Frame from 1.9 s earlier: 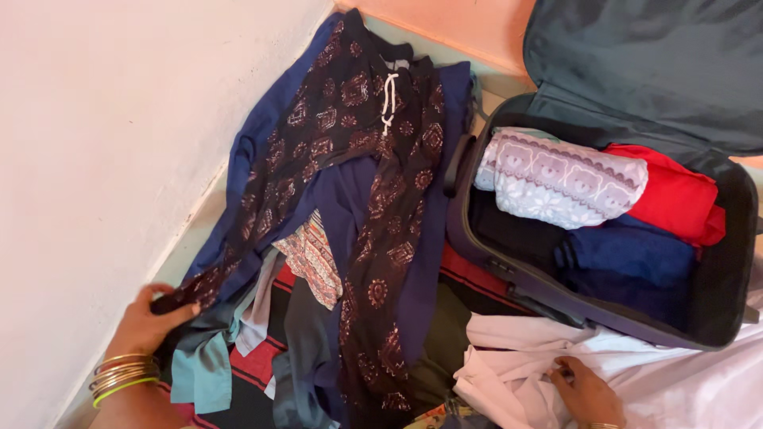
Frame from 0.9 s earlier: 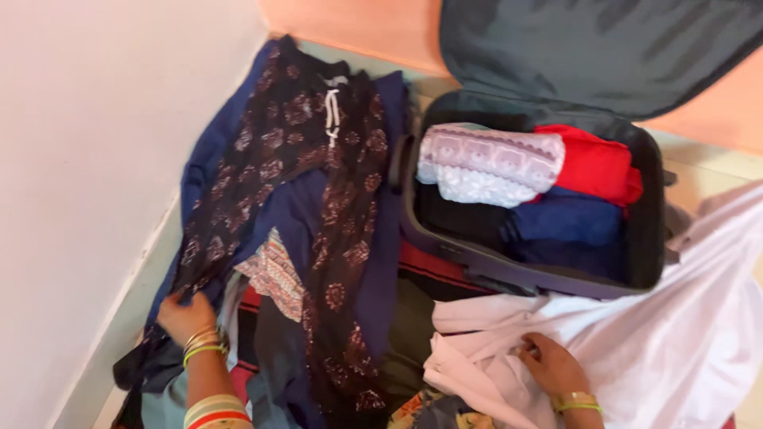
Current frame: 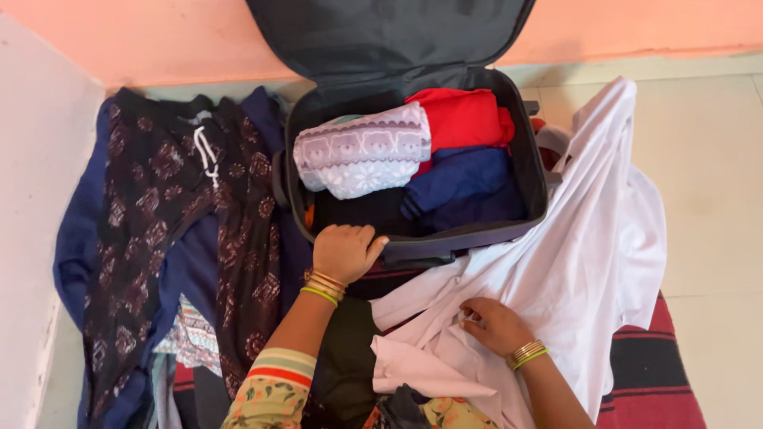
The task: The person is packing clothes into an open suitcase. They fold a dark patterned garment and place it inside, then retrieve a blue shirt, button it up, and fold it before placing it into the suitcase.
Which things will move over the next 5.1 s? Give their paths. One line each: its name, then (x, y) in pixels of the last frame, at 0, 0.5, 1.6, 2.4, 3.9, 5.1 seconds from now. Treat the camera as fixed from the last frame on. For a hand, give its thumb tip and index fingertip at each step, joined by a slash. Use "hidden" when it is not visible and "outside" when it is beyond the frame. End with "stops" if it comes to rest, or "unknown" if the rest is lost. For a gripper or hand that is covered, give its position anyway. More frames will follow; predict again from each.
left hand: (387, 240)/(365, 244) (380, 244)/(363, 250) (408, 228)/(404, 204) (440, 222)/(424, 193) (428, 199)/(413, 168) (430, 213)/(421, 195)

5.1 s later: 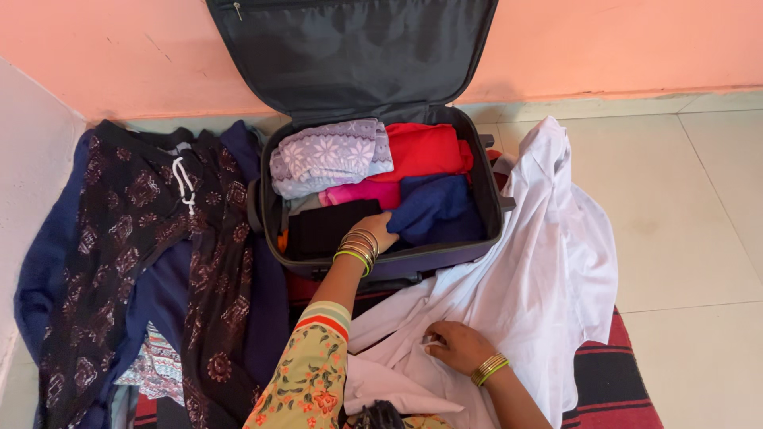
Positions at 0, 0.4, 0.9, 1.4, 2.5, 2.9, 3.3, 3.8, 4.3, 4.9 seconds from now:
blue buttoned vest: (429, 205) (425, 205) (416, 206) (420, 207) (411, 213) (416, 215) (417, 220) (418, 213) stops
left hand: (398, 237)/(390, 221) (390, 223)/(380, 211) (378, 205)/(366, 198) (391, 213)/(374, 186) (363, 208)/(369, 207) (376, 226)/(374, 229) (385, 246)/(376, 254) (390, 248)/(378, 254) (389, 241)/(380, 252) (381, 234)/(377, 242)
right hand: (430, 349)/(432, 337) (430, 349)/(432, 336) (431, 349)/(433, 336) (442, 323)/(441, 320) (450, 317)/(449, 318) (448, 316)/(447, 317) (449, 324)/(448, 320) (405, 253)/(408, 247) (392, 256)/(400, 233) (402, 252)/(407, 224)

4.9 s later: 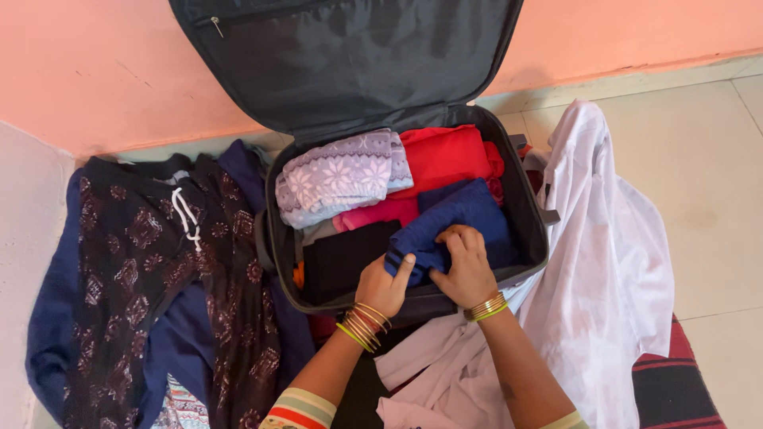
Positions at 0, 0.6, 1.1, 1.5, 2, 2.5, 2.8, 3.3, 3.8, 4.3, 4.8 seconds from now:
blue buttoned vest: (445, 222) (441, 222) (431, 223) (430, 227) (432, 226) (433, 225) (434, 231) (440, 300) (410, 300) (428, 272) (442, 298)
left hand: (411, 254)/(405, 260) (404, 252)/(400, 261) (382, 245)/(392, 251) (382, 247)/(391, 249) (425, 270)/(409, 244) (398, 253)/(397, 238) (371, 242)/(373, 227) (357, 288)/(351, 265) (301, 281)/(317, 250) (364, 273)/(380, 222) (318, 275)/(313, 249)
right hand: (435, 269)/(439, 240) (440, 266)/(435, 239) (430, 272)/(430, 229) (467, 253)/(459, 227) (462, 240)/(461, 231) (458, 252)/(468, 227) (474, 257)/(481, 232) (523, 332)/(527, 311) (525, 309)/(523, 287) (527, 296)/(514, 263) (594, 294)/(562, 276)

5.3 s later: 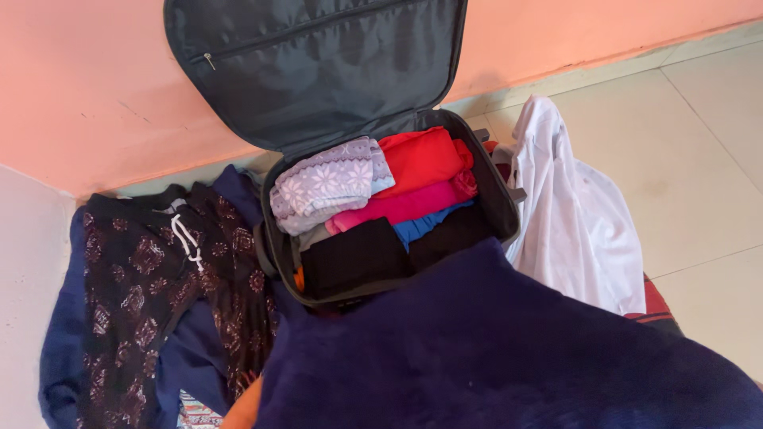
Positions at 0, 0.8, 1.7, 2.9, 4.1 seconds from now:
blue buttoned vest: (477, 357) (501, 368) (425, 245) (419, 246) (409, 243)
left hand: (308, 333)/(313, 324) outside (358, 278)/(341, 262) (356, 271)/(337, 257) (328, 361)/(312, 339)
right hand: (689, 311)/(670, 284) (626, 292)/(640, 259) (522, 255)/(532, 250) (492, 273)/(506, 248) (495, 300)/(497, 290)

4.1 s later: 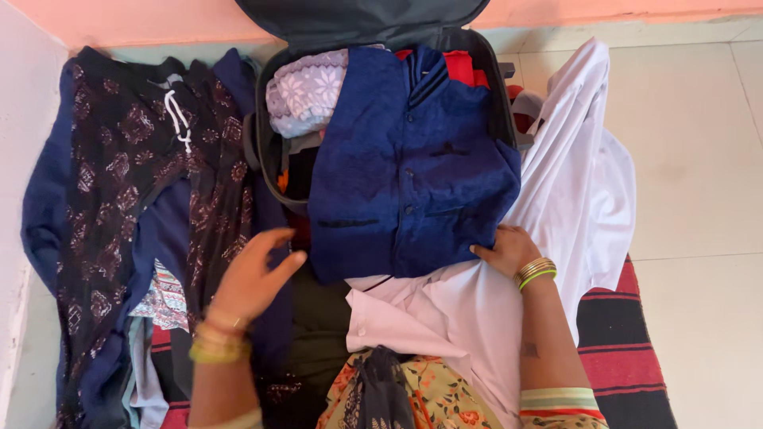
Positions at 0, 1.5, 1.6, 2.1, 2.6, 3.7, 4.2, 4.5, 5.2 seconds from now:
blue buttoned vest: (408, 173) (419, 170) (418, 171) (421, 187) (441, 236) (436, 218) stops
left hand: (296, 257)/(286, 233) (338, 271)/(316, 248) (351, 259)/(319, 231) (341, 261)/(342, 243) (348, 331)/(337, 302) (417, 280)/(412, 269) (425, 264)/(423, 248) (426, 259)/(425, 251) (430, 260)/(426, 262)
right hand: (475, 249)/(481, 241) (485, 241)/(486, 235) (490, 241)/(488, 231) (531, 262)/(530, 217) (600, 332)/(593, 305) (445, 281)/(449, 271) (468, 282)/(458, 277) (432, 282)/(452, 282) (424, 270)/(440, 254)

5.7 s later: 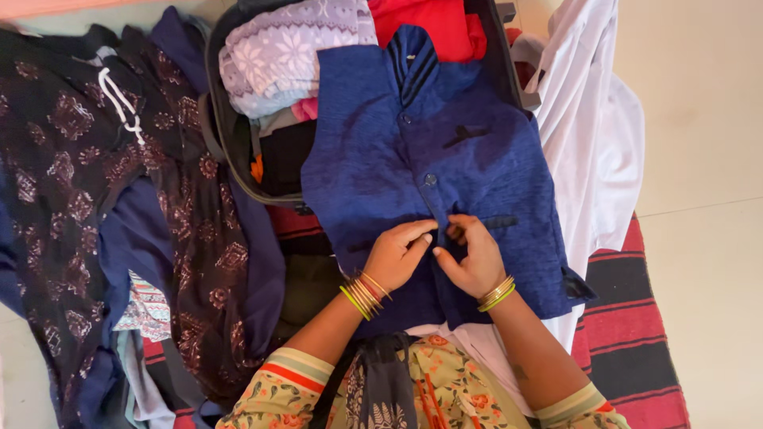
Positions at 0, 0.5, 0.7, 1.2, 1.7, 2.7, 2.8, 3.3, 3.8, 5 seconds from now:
left hand: (428, 236)/(434, 223) (420, 236)/(416, 226) (426, 248)/(421, 238) (430, 249)/(430, 232) (428, 249)/(431, 215) (434, 248)/(439, 241) (434, 246)/(439, 239) (442, 250)/(429, 227) (436, 241)/(420, 236) (432, 242)/(424, 241)
right hand: (436, 250)/(450, 223) (445, 266)/(450, 251) (455, 263)/(449, 252) (480, 256)/(465, 252) (436, 240)/(450, 230) (444, 242)/(441, 240) (443, 240)/(442, 240) (452, 234)/(451, 226) (438, 239)/(445, 228) (442, 232)/(446, 230)

